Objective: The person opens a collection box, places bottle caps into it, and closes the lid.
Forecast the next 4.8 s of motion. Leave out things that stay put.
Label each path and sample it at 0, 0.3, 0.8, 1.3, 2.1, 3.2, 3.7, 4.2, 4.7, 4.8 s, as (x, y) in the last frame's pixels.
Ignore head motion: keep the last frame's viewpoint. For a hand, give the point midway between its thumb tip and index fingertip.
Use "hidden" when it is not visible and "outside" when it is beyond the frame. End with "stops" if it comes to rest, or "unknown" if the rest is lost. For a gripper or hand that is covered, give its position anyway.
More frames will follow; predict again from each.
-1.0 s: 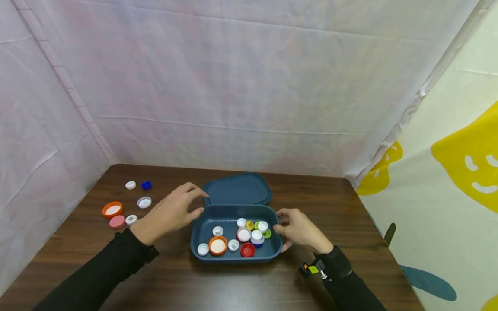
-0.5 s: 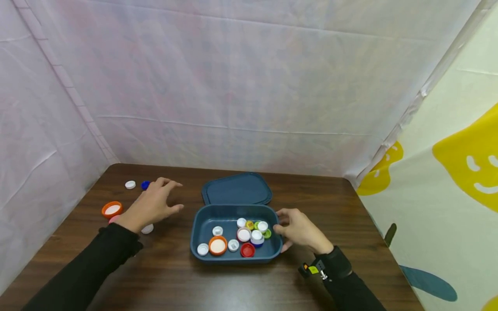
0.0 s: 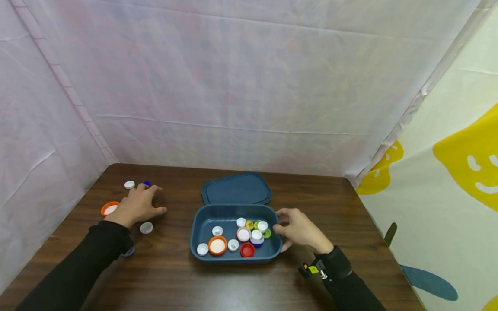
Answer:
wide white bottle cap: (149, 201) (151, 201) (156, 201) (182, 197) (224, 229) (234, 243) stops
left hand: (162, 200) (156, 202) (158, 201) (188, 199) (230, 231) (219, 214) (194, 196) (160, 193) (125, 200) (122, 202)

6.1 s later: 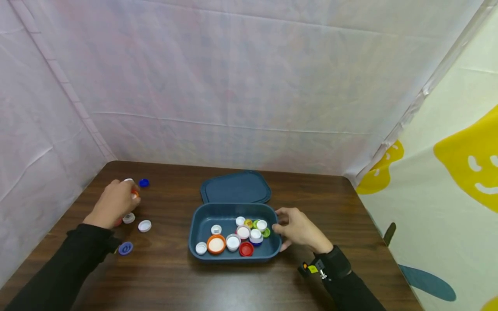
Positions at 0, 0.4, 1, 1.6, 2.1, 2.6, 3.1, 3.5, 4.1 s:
large orange cap with white liner: (135, 193) (164, 190) (208, 207) (223, 230) (229, 226) stops
left hand: (136, 195) (167, 192) (214, 209) (228, 229) (225, 224) (208, 202) (184, 189) (170, 185) (155, 184)

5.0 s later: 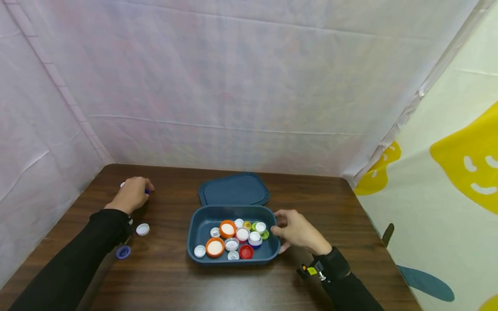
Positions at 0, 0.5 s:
small dark blue bottle cap: (147, 191) (171, 192)
left hand: (148, 193) (178, 194)

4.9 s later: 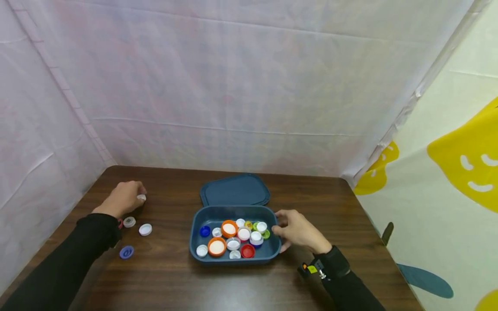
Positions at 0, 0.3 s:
small white bottle cap: (141, 198) (153, 197)
left hand: (142, 197) (155, 196)

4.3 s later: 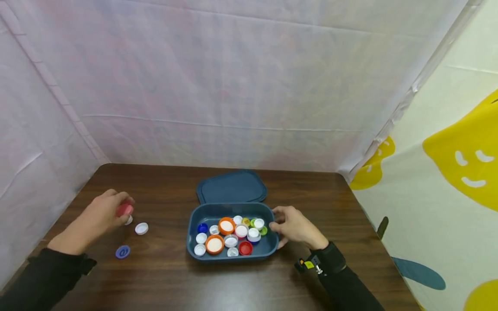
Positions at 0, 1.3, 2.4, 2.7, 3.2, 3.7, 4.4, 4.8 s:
pink bottle cap: (124, 210) (204, 238) stops
small white cap with printed mark: (128, 220) (128, 220) (128, 220) (128, 220) (130, 218) (132, 213) (191, 215) (204, 223)
left hand: (129, 210) (204, 225) (145, 209) (140, 213) (133, 218) (137, 214) (197, 221) (208, 226)

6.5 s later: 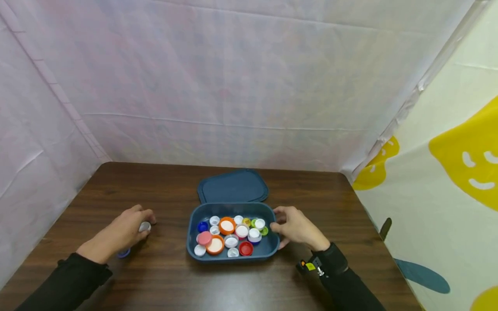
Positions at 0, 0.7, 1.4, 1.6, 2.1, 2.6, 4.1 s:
white bottle cap: (145, 227) (147, 224) (207, 227) (217, 236) (217, 242) stops
left hand: (151, 227) (155, 225) (213, 231) (220, 239) (214, 236) (187, 229) (127, 248)

